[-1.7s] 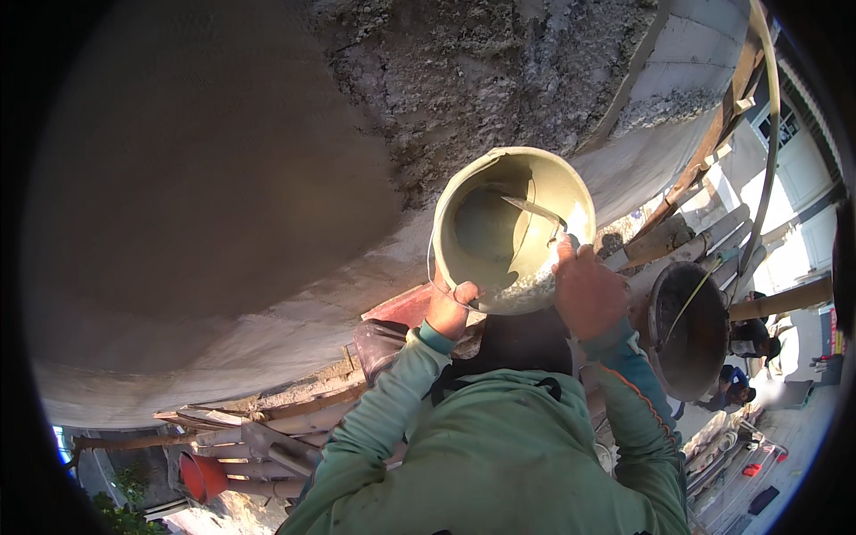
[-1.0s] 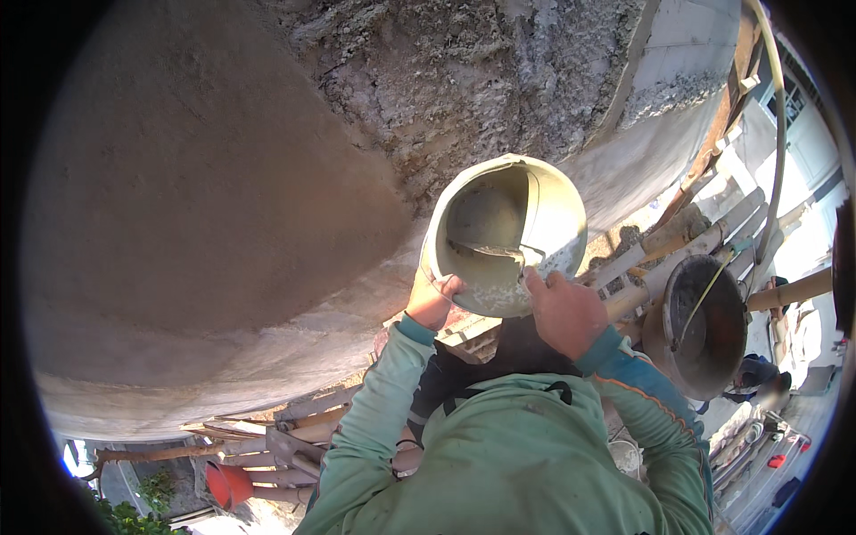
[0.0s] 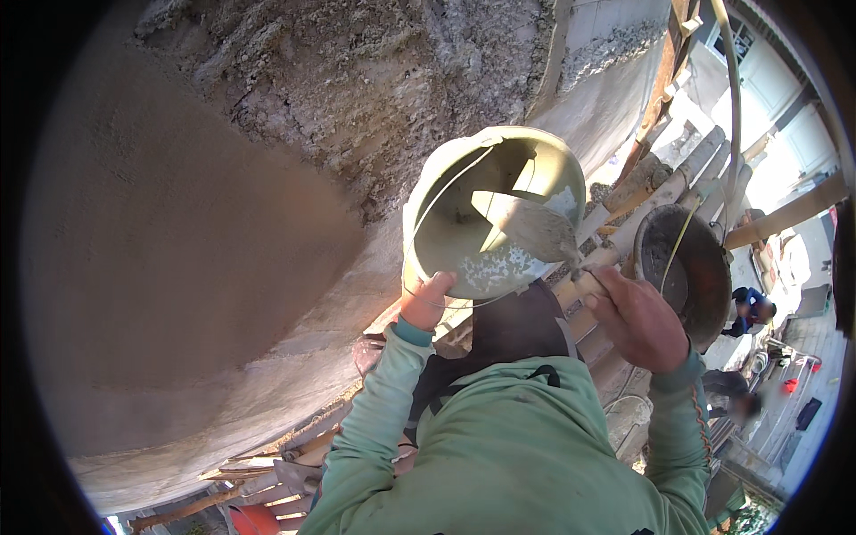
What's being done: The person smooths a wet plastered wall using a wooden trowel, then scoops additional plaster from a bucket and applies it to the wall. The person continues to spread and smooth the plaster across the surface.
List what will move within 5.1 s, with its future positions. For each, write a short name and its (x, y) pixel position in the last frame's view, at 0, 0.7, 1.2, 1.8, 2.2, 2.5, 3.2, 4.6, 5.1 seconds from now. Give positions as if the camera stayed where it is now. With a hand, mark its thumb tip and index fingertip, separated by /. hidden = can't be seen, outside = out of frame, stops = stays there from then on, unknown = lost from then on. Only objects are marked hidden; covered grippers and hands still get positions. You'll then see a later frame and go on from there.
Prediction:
pale green plastic bucket: (494, 214) (486, 216) (470, 198) (493, 213) (588, 100) (760, 125) outside (640, 401) (585, 421)
steel trowel with wooden handle: (546, 238) (496, 224) (768, 238) (684, 325) stops
left hand: (451, 275)/(450, 258) (436, 264)/(426, 241) (434, 253)/(419, 221) (471, 265)/(471, 246) (383, 327)/(353, 307) (354, 387)/(338, 382) (393, 392)/(385, 391) (550, 267)/(547, 228) (531, 267)/(531, 241)
right hand: (593, 301)/(596, 282) (527, 241)/(525, 227) (790, 318)/(793, 289) (506, 304)/(502, 268) (681, 133)/(671, 121) (692, 87)/(680, 67) (646, 37)/(631, 22) (658, 405)/(648, 413) (598, 433)/(592, 438)

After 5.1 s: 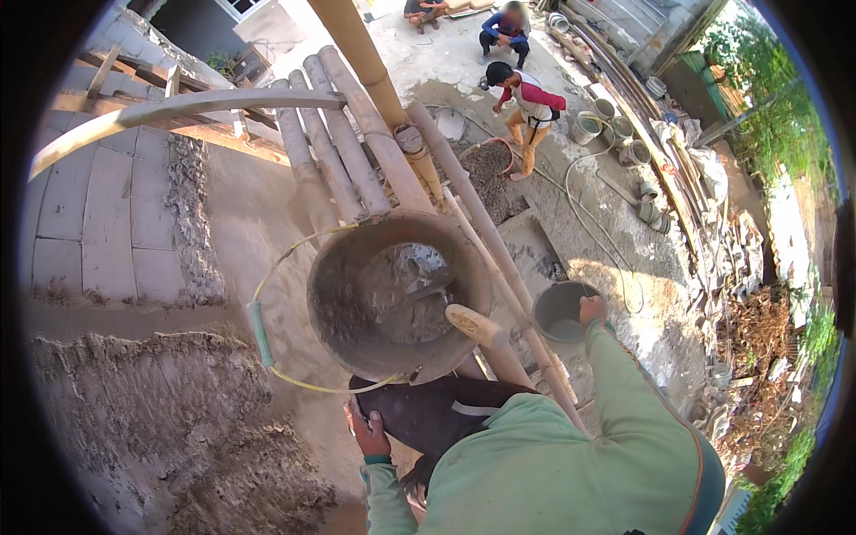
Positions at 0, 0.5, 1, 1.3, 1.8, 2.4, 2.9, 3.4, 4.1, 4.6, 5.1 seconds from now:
pale green plastic bucket: (564, 312) (568, 201) (570, 313) (572, 315) (556, 345) (559, 338) (548, 270) (555, 304) (498, 140) hidden hidden
left hand: (375, 413)/(354, 398) (349, 450)/(341, 444) (366, 456)/(364, 454) (366, 455)/(366, 453) (366, 454)/(364, 453) (381, 464)/(379, 464) (390, 469)/(388, 467) (397, 480)/(392, 481) (404, 476)/(398, 472) (354, 449)/(335, 445) (399, 381)/(359, 362)
right hand: (581, 298)/(585, 303) (580, 191)/(581, 200) (580, 320)/(589, 305) (587, 307)/(591, 303) (576, 343)/(576, 333) (577, 333)/(576, 329) (562, 258)/(562, 259) (571, 295)/(573, 292) (538, 189)/(544, 174) (541, 354)/(547, 345) (531, 214)/(525, 213)

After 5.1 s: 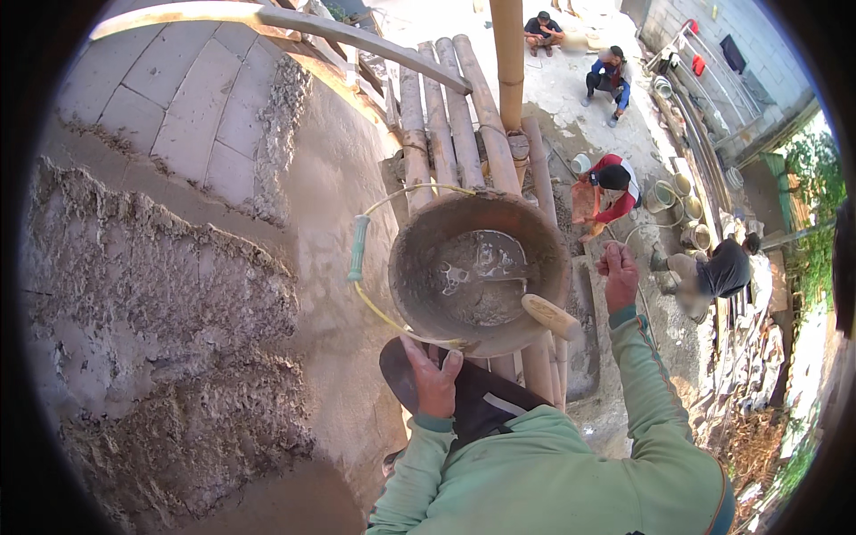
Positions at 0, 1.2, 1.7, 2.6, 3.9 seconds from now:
steel trowel with wooden handle: (522, 302) (516, 217) (501, 251) (113, 323) (163, 318)
left hand: (455, 350)/(414, 323) (448, 319)/(425, 293) (443, 318)/(410, 300) (421, 480)/(399, 482) (421, 476)/(400, 477)
right hand: (610, 247)/(604, 246) (533, 209)/(540, 207) (535, 229)/(537, 226) (154, 403)/(146, 375) (187, 388)/(191, 379)

